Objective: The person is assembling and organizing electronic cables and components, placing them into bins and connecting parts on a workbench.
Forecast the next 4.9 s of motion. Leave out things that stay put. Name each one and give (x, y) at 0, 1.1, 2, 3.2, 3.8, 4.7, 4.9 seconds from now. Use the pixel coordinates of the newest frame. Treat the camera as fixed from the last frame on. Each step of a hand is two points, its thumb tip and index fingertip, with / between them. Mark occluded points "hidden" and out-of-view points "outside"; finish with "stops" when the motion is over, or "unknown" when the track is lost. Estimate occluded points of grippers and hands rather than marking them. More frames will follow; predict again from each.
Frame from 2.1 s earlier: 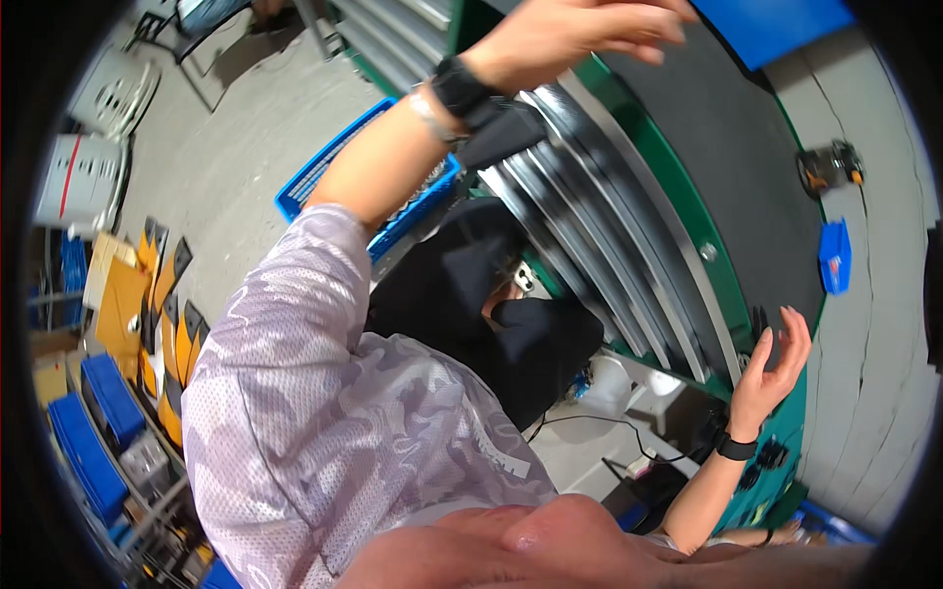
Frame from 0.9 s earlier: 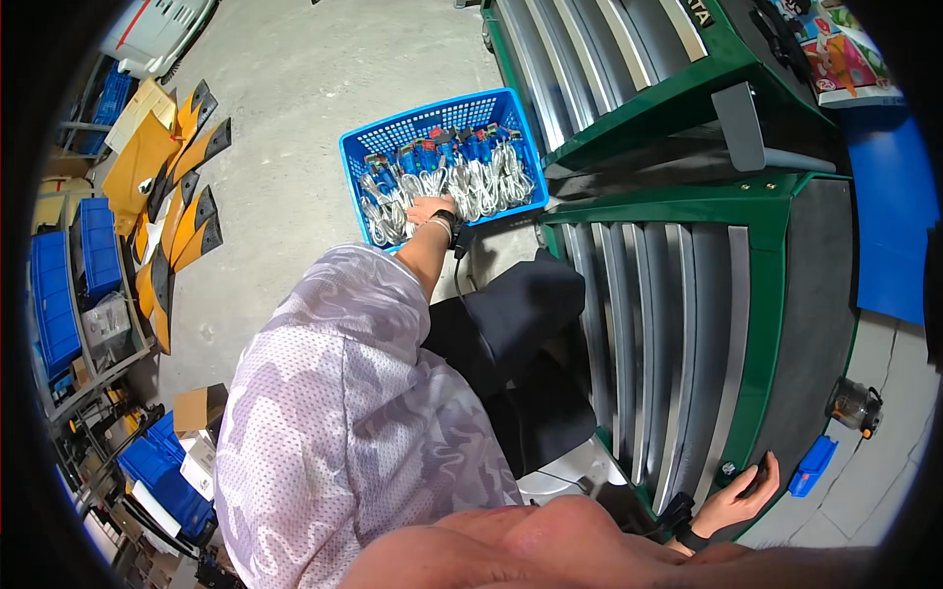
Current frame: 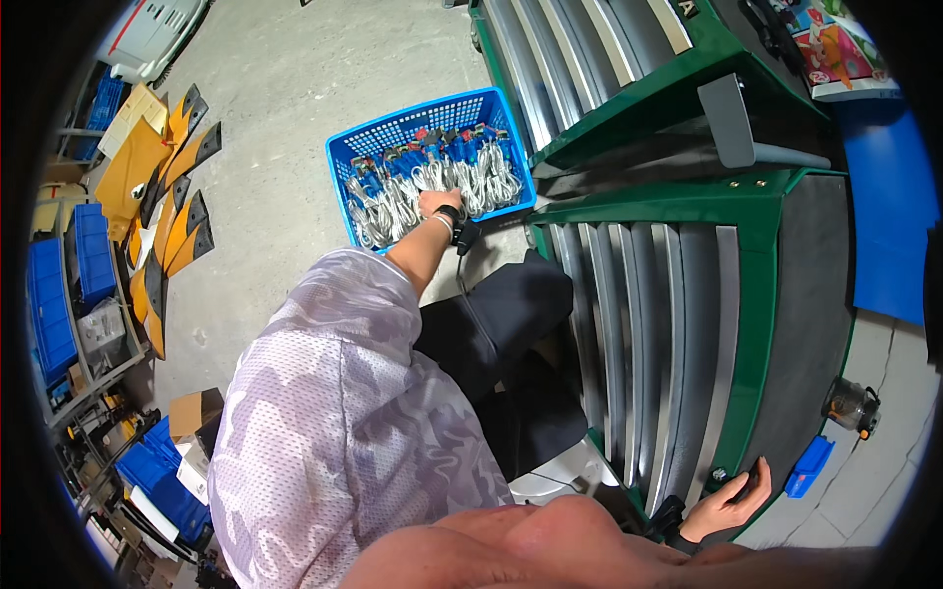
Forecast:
bunch of coiled silver cables with blue plugs: hidden hidden (451, 179) (405, 125) hidden (867, 459) (867, 459)
coiled silver cable with blue plug and red board: hidden hidden hidden hidden hidden (884, 348) (877, 449)
left hand: (454, 194)/(438, 198) (431, 181)/(426, 190) (454, 201)/(445, 203) (422, 159)/(429, 143) (868, 255)/(889, 225) (894, 315)/(902, 307) (886, 418)/(898, 398)
right hand: (750, 476)/(765, 461) (752, 469)/(765, 456) (751, 473)/(765, 460) (749, 464)/(764, 457) (731, 485)/(747, 480) (760, 532)/(767, 511) (825, 464)/(821, 434)

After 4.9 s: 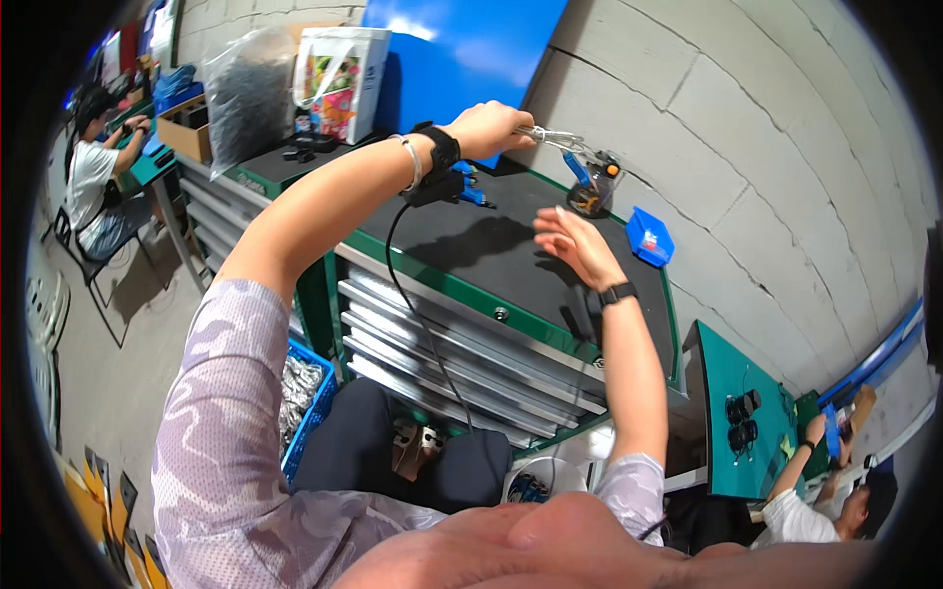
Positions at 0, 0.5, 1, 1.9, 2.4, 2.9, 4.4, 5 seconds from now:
coiled silver cable with blue plug and red board: (567, 150) (581, 199) (575, 179) (570, 192) stops
left hand: (529, 143)/(525, 131) (566, 189)/(560, 217) (557, 190)/(550, 188) (558, 220)/(555, 222) (561, 216)/(556, 219) (563, 215)/(560, 218) (557, 226)/(551, 216) (555, 216)/(551, 208)
right hand: (560, 210)/(541, 215) (599, 200)/(581, 193) (583, 179)/(570, 177) (572, 195)/(563, 187) (571, 196)/(561, 187) (569, 196)/(560, 186) (565, 198)/(567, 188) (564, 198)/(569, 184)

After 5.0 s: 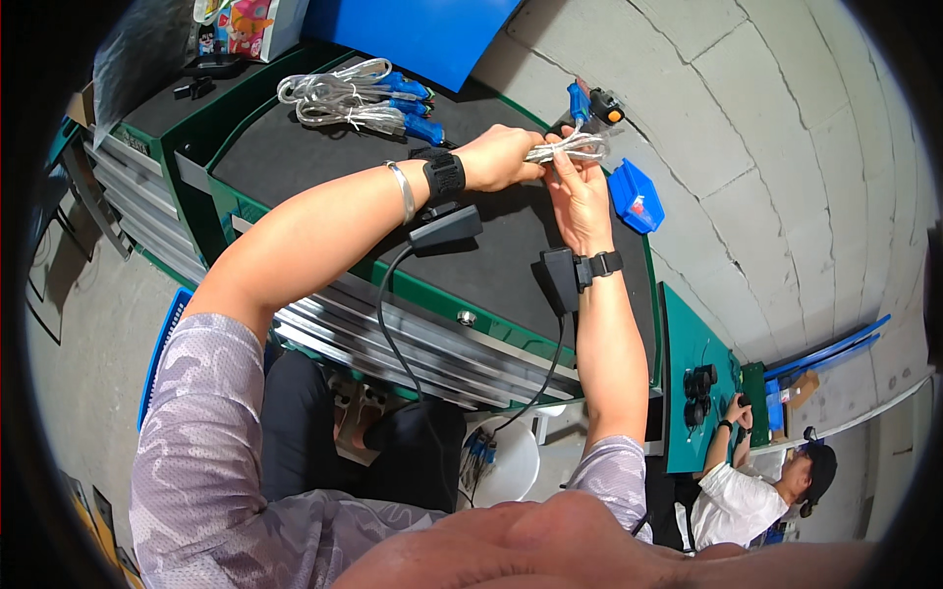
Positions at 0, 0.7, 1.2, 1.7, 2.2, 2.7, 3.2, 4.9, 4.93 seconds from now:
coiled silver cable with blue plug and red board: (572, 143) (570, 148) (557, 146) (552, 144) (557, 143) (556, 153) (565, 146) (591, 168) (591, 168)
left hand: (542, 171)/(535, 157) (554, 157)/(535, 136) (551, 113)/(547, 127) (545, 127)/(535, 126) (554, 132)/(538, 126) (538, 107)/(528, 121) (550, 126)/(553, 120) (545, 167)/(524, 166) (545, 166)/(524, 167)
right hand: (560, 151)/(564, 129) (559, 152)/(567, 135) (540, 162)/(548, 148) (534, 163)/(541, 150) (547, 165)/(560, 147) (553, 175)/(579, 147) (599, 145)/(527, 139) (563, 146)/(552, 155) (563, 146)/(552, 155)

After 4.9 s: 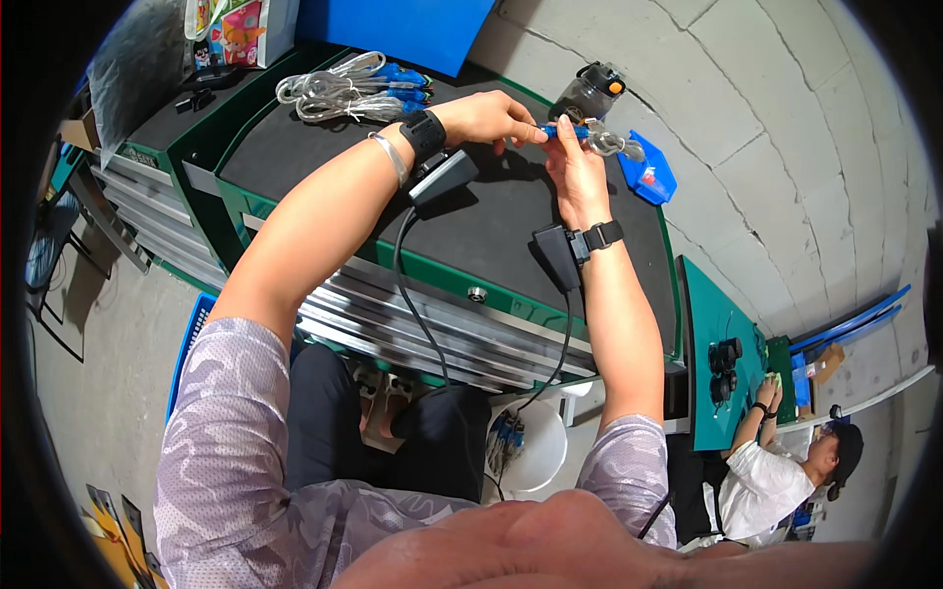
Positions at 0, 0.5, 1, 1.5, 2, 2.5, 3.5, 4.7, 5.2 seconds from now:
coiled silver cable with blue plug and red board: (594, 138) (586, 139) (619, 143) (592, 129) (603, 132) (605, 132) (607, 131) (600, 138) (591, 135)
left hand: (547, 140)/(527, 143) (546, 139)/(526, 148) (543, 142)/(523, 147) (554, 127)/(552, 114) (553, 136)/(551, 108) (549, 136)/(547, 109) (550, 136)/(547, 106) (540, 148)/(531, 119) (566, 128)/(559, 115)
right hand: (564, 119)/(554, 130) (561, 121)/(545, 134) (612, 123)/(580, 125) (598, 117)/(570, 117) (594, 117)/(575, 114) (587, 118)/(574, 114) (578, 119)/(570, 112) (572, 122)/(565, 128) (545, 137)/(555, 129)

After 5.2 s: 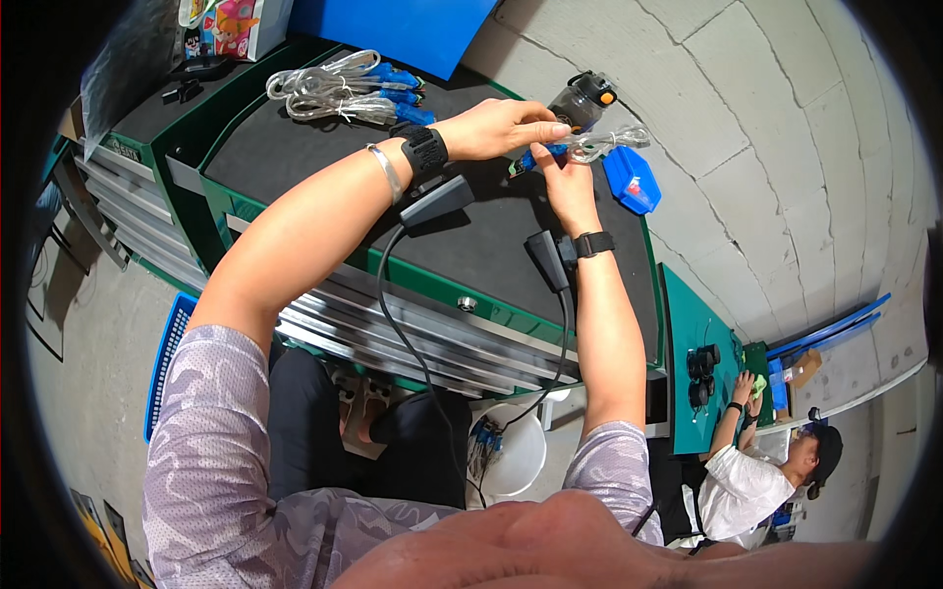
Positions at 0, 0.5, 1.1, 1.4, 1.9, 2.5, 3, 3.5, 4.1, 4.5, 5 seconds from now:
coiled silver cable with blue plug and red board: (582, 146) (559, 134) (546, 134) (551, 140) (561, 142) (569, 146) (564, 138) (592, 164) (564, 194) (576, 215) (576, 215)
left hand: (560, 138)/(552, 124) (544, 130)/(529, 140) (544, 121)/(525, 148) (544, 138)/(522, 154) (546, 133)/(531, 151) (531, 191)/(525, 152) (533, 176)/(535, 173) (535, 166)/(542, 179) (527, 98)/(523, 104) (493, 72)/(493, 76) (414, 130)/(426, 105)
right hand: (536, 145)/(545, 137) (529, 148)/(533, 142) (554, 138)/(544, 135) (557, 137)/(547, 131) (569, 134)/(556, 122) (566, 137)/(561, 127) (585, 131)/(569, 122) (585, 130)/(566, 148) (557, 170)/(561, 189) (593, 171)/(608, 162) (574, 146)/(585, 136)

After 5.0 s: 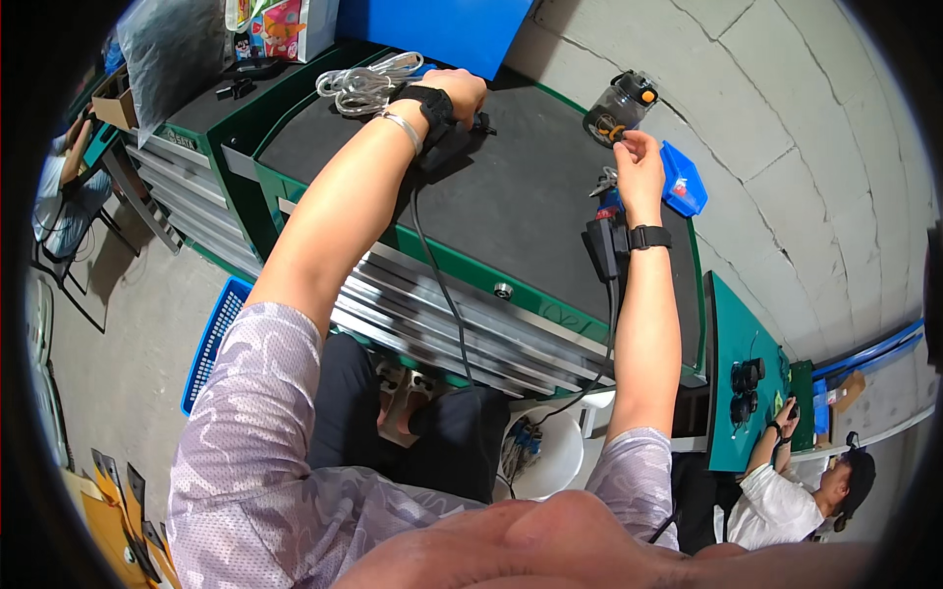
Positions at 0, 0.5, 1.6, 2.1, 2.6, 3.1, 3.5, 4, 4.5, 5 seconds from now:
coiled silver cable with blue plug: (474, 115) (498, 52) (624, 121) (642, 133) (646, 143) (646, 144) (644, 146) (648, 145) (632, 140) (638, 141)
small green terminal adapter board: hidden hidden (565, 116) (569, 119) (567, 121) (570, 121) (572, 126) (566, 133) (593, 124) (589, 126)
left hand: (461, 128)/(472, 105) (507, 20)/(492, 2) (589, 150)/(601, 111) (586, 146)/(588, 110) (576, 142)/(570, 116) (583, 142)/(576, 120) (584, 144)/(572, 126) (578, 152)/(568, 136) (593, 114)/(595, 124) (589, 108)/(606, 134)
right hand: (617, 145)/(628, 135) (588, 143)/(588, 136) (629, 123)/(617, 114) (625, 123)/(615, 110) (623, 121)/(605, 119) (627, 122)/(606, 120) (627, 123)/(603, 122) (654, 128)/(628, 127) (664, 125)/(627, 129) (668, 125)/(630, 126)

